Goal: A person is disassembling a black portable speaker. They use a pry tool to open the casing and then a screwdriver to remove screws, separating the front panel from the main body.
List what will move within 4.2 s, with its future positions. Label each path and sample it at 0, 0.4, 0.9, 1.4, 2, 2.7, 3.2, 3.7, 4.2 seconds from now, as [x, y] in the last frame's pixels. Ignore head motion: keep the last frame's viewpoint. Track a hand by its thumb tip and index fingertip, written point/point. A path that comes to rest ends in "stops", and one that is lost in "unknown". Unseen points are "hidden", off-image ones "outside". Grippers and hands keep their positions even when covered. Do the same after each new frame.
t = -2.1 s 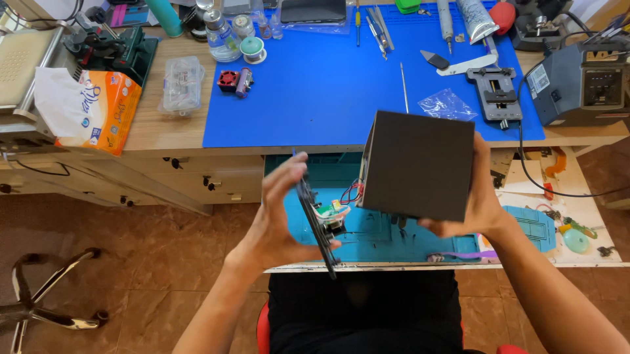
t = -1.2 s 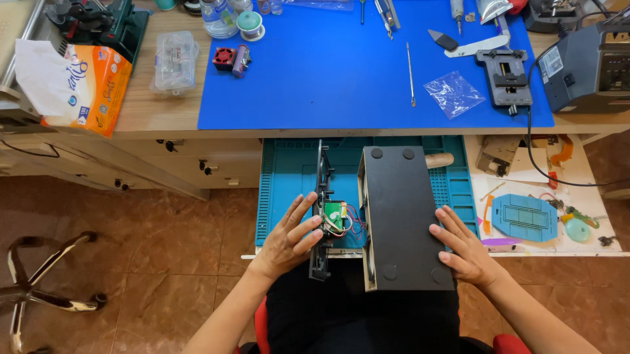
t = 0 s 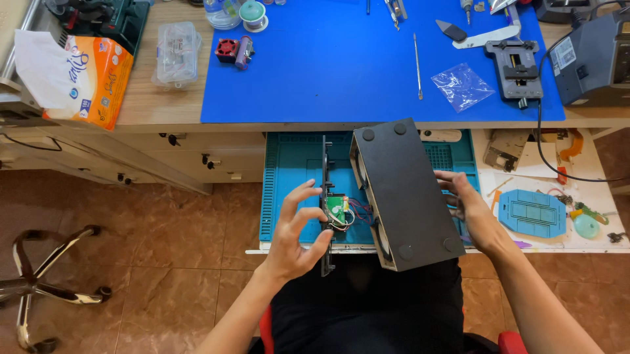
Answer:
left hand: [328, 233]/[328, 227] [330, 219]/[314, 198] [313, 232]/[326, 205] [322, 224]/[324, 183] [304, 227]/[326, 196] [313, 226]/[326, 190] [327, 228]/[321, 187] [314, 222]/[326, 193] [318, 224]/[319, 184]
right hand: [465, 181]/[434, 176] [425, 184]/[420, 173] [420, 190]/[404, 171] [431, 193]/[412, 190] [431, 191]/[414, 195] [425, 190]/[412, 182] [434, 185]/[412, 193] [427, 181]/[415, 178] [359, 180]/[362, 175]

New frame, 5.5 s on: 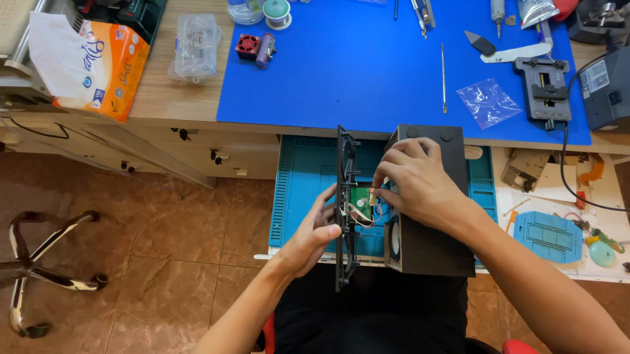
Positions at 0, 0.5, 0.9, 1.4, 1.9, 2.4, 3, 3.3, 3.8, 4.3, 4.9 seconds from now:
black speaker front panel with circuit board: [345, 206] [341, 200] stops
left hand: [342, 235]/[342, 188] [330, 225]/[341, 184] [323, 219]/[341, 187] [324, 222]/[339, 188] [325, 219]/[340, 187] [323, 219]/[339, 189] [320, 205]/[343, 186] [325, 213]/[342, 189] [332, 222]/[342, 193] [330, 221]/[341, 192] [326, 222]/[339, 195]
right hand: [379, 197]/[384, 192] [376, 196]/[378, 193] [373, 198]/[376, 195] [372, 203]/[381, 201] [374, 191]/[360, 191] [369, 190]/[364, 191] [373, 195]/[373, 192] [375, 191]/[373, 188] [372, 195]/[373, 191] [371, 196]/[375, 188] [375, 200]/[375, 193]

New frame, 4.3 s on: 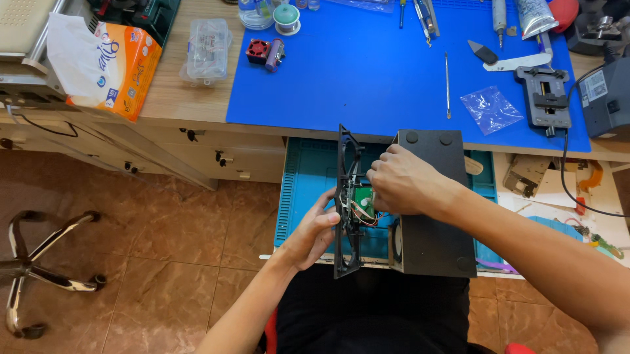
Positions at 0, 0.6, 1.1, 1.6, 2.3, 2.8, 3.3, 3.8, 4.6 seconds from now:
right hand: [376, 198]/[381, 191] [381, 203]/[381, 196] [373, 201]/[382, 200] [374, 204]/[380, 206] [373, 196]/[379, 199] [373, 200]/[378, 201] stops

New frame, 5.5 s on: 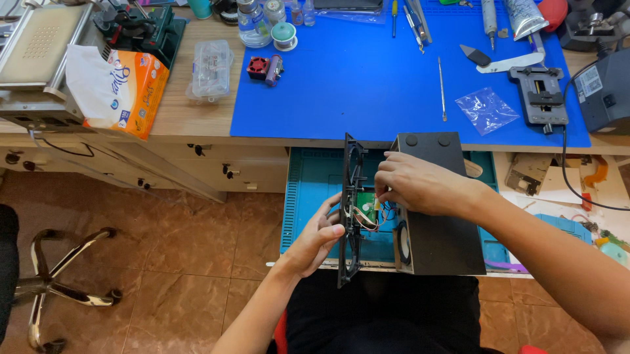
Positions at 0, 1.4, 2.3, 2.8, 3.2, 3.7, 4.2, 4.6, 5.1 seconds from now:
left hand: [344, 233]/[351, 197] [336, 231]/[348, 201] [354, 221]/[353, 196] [360, 228]/[356, 201] [360, 229]/[352, 199] [362, 211]/[359, 197] [348, 211]/[362, 208] stops
right hand: [384, 206]/[389, 201] [377, 211]/[387, 212] [374, 210]/[381, 214] [362, 218]/[387, 210] [372, 202]/[387, 216] [368, 209]/[368, 205] [367, 215]/[367, 215] [363, 212]/[365, 210] [373, 207]/[376, 209]

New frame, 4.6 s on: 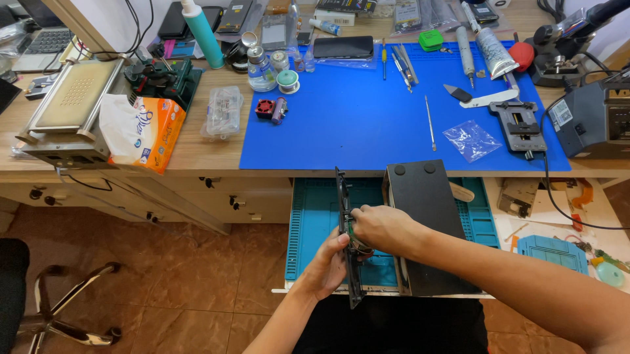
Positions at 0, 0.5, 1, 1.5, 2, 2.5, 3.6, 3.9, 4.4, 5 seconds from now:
black speaker body: [429, 227] [429, 227] [429, 227] [429, 227] [426, 227] [424, 231] [391, 191] stops
black speaker front panel with circuit board: [348, 236] [349, 237] [351, 236] [347, 239] [356, 245] [366, 270] [390, 271] [391, 277] stops
left hand: [349, 240]/[363, 228] [347, 239]/[362, 228] [352, 238]/[364, 226] [344, 242]/[361, 228] [363, 255]/[360, 230] [372, 278]/[376, 245] [404, 290]/[393, 293] [406, 302]/[387, 264] [409, 306]/[402, 282] [390, 288]/[394, 286]
right hand: [363, 237]/[364, 236] [371, 232]/[375, 234] [374, 233]/[372, 232] [369, 212]/[378, 214] [393, 242]/[425, 194] [405, 267]/[426, 204] [412, 227]/[379, 177] [417, 230]/[404, 182] [408, 254]/[399, 246] [407, 253]/[399, 244]

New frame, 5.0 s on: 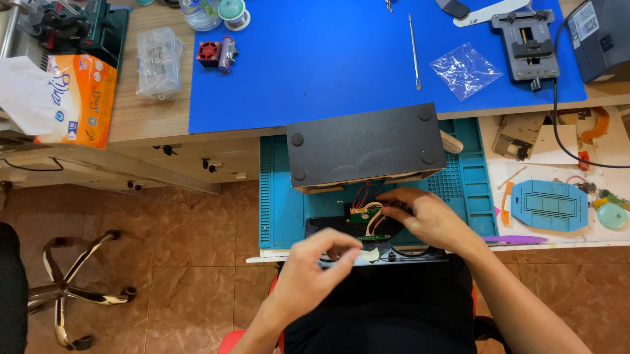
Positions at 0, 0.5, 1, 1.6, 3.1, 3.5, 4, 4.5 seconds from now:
left hand: [359, 262]/[364, 260] [354, 216]/[359, 203] [355, 218]/[360, 206] [353, 215]/[359, 202] [352, 214]/[356, 202] [357, 217]/[361, 207] [354, 215]/[360, 203] [358, 211]/[358, 202]
right hand: [384, 216]/[377, 205] [375, 218]/[375, 212] [365, 220]/[369, 222] [368, 209]/[366, 208] [363, 212]/[355, 207] [370, 216]/[365, 214] [363, 218]/[361, 218] [372, 214]/[363, 213]

